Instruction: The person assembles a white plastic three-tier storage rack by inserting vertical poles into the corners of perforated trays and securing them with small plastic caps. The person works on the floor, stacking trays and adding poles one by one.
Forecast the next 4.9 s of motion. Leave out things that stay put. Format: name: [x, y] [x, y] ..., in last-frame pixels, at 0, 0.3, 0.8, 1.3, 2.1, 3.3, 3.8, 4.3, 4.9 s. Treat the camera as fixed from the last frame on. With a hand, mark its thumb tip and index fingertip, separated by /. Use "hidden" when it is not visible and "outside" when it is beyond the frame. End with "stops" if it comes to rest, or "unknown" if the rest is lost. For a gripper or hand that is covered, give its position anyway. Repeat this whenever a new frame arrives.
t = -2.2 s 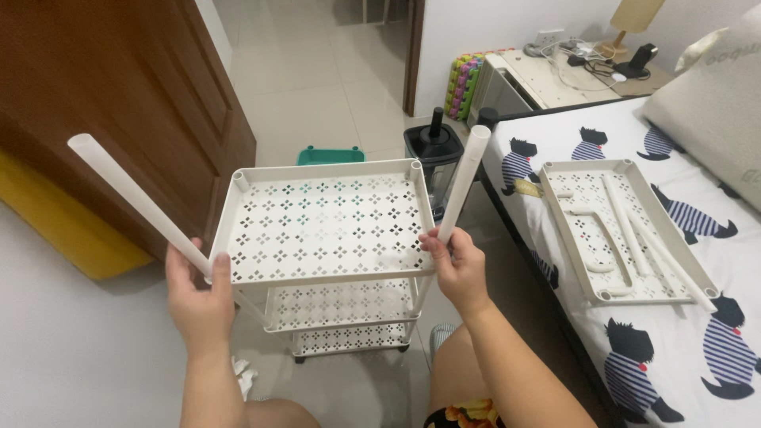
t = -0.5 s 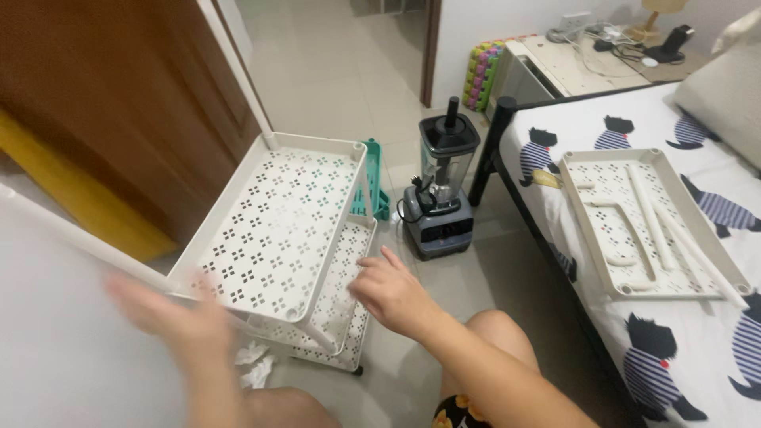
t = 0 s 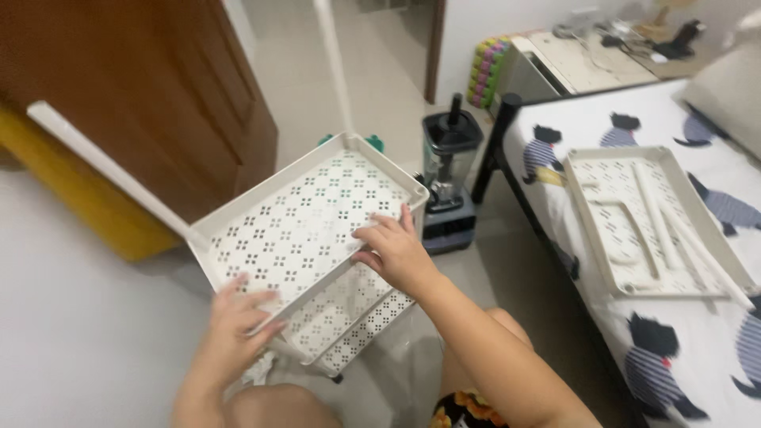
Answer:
white tiered storage rack: [312, 256] [330, 244] [328, 247] [333, 237] [335, 235] [335, 232] [343, 243] [339, 233] [345, 234]
white plastic pole: [706, 257] [706, 257] [682, 239] [703, 105] [494, 141] [458, 147] stops
white plastic pole: [654, 215] [654, 215] [654, 215] [654, 215] [654, 215] [621, 208] [702, 85] [258, 196] [154, 200]
left hand: [278, 325]/[272, 318] [270, 306]/[263, 301] [255, 305]/[247, 309] [269, 277]/[211, 246] [331, 261]/[326, 257] [276, 264]/[255, 244] [275, 272]/[230, 238] [264, 271]/[218, 248] [263, 272]/[223, 246]
right hand: [353, 258]/[354, 238] [428, 237]/[425, 228] [664, 256]/[690, 242] [615, 187]/[620, 178] [453, 201]/[461, 190] [629, 255]/[639, 254] [646, 192]/[653, 185] [249, 252]/[254, 234] [208, 263]/[213, 247]

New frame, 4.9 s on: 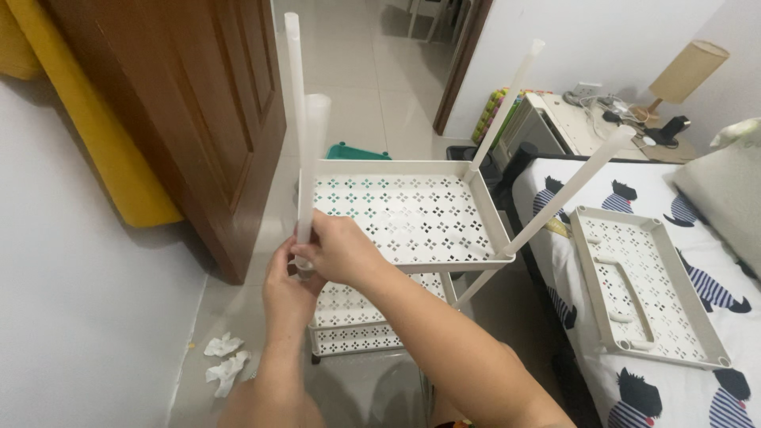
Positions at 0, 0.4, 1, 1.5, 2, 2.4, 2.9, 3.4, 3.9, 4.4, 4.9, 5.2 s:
white plastic pole: [568, 190] [568, 190] [575, 193] [559, 186] [564, 208] stops
white plastic pole: [310, 181] [291, 180] [277, 189] [296, 223] [295, 240] [284, 195] stops
white U-shaped handle: [636, 300] [636, 300] [636, 300] [636, 300] [624, 290] [634, 286] [602, 287] [662, 281] [616, 360] [486, 227] [447, 241] [452, 241]
white U-shaped handle: [599, 282] [599, 282] [599, 282] [599, 282] [599, 282] [599, 282] [599, 282] [651, 240] [554, 267] [363, 211] [373, 240] [368, 223]
left hand: [330, 268]/[297, 235] [323, 267]/[298, 238] [296, 236]/[278, 218] [302, 226]/[293, 227] [291, 224]/[286, 218] [290, 239]/[249, 221] [300, 249]/[272, 224] [365, 289]/[356, 265] [573, 335]/[547, 279] [389, 228]/[387, 213] [388, 224]/[363, 196] [390, 234]/[365, 200]
right hand: [296, 249]/[301, 234] [294, 254]/[300, 237] [532, 210]/[576, 193] [522, 237]/[540, 218] [627, 306]/[637, 296] [638, 303]/[642, 299] [598, 296]/[603, 296] [645, 282]/[643, 280] [571, 348]/[559, 328] [487, 237]/[481, 212] [457, 237]/[467, 212] [604, 292]/[615, 277]

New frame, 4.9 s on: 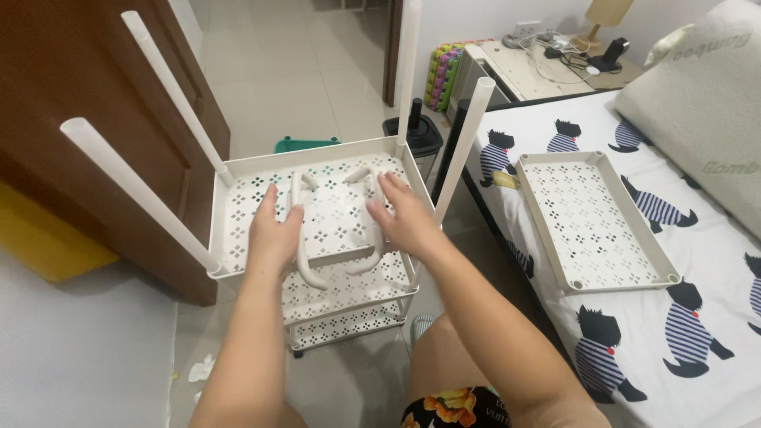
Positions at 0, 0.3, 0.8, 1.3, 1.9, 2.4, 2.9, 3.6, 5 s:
white tiered storage rack: [331, 244] [331, 244] [331, 244] [331, 244] [315, 257] [309, 262] [304, 263] [297, 259] [276, 265]
white plastic pole: [143, 194] [143, 194] [143, 194] [143, 194] [148, 206] [151, 222] [150, 223] [152, 236] [138, 210]
white U-shaped handle: [297, 228] [288, 213] [284, 236] stops
white perforated tray: [591, 222] [591, 222] [600, 216] outside [262, 27] [277, 49] [277, 50] outside [259, 51]
left hand: [299, 209]/[272, 186] [304, 219]/[274, 190] [274, 220]/[252, 185] [129, 185]/[57, 154] [96, 168]/[109, 141] [95, 167]/[109, 141] [100, 165]/[110, 140] [97, 172]/[107, 143] [92, 162]/[66, 123]
right hand: [374, 208]/[382, 181] [531, 232]/[540, 215] [570, 250]/[567, 245] [617, 121]/[621, 118] [442, 73]/[433, 57] [436, 83]/[434, 78] [444, 83]/[442, 73] [445, 88]/[424, 99] [428, 69]/[423, 73]

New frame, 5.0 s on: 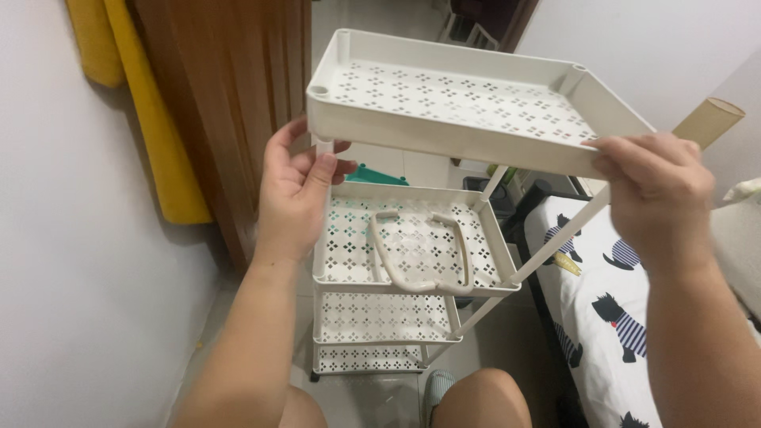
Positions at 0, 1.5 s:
white tiered storage rack: [404, 273] [437, 274]
left hand: [329, 153]/[308, 119] [458, 217]/[477, 128]
right hand: [603, 153]/[599, 155] [582, 171]/[579, 154]

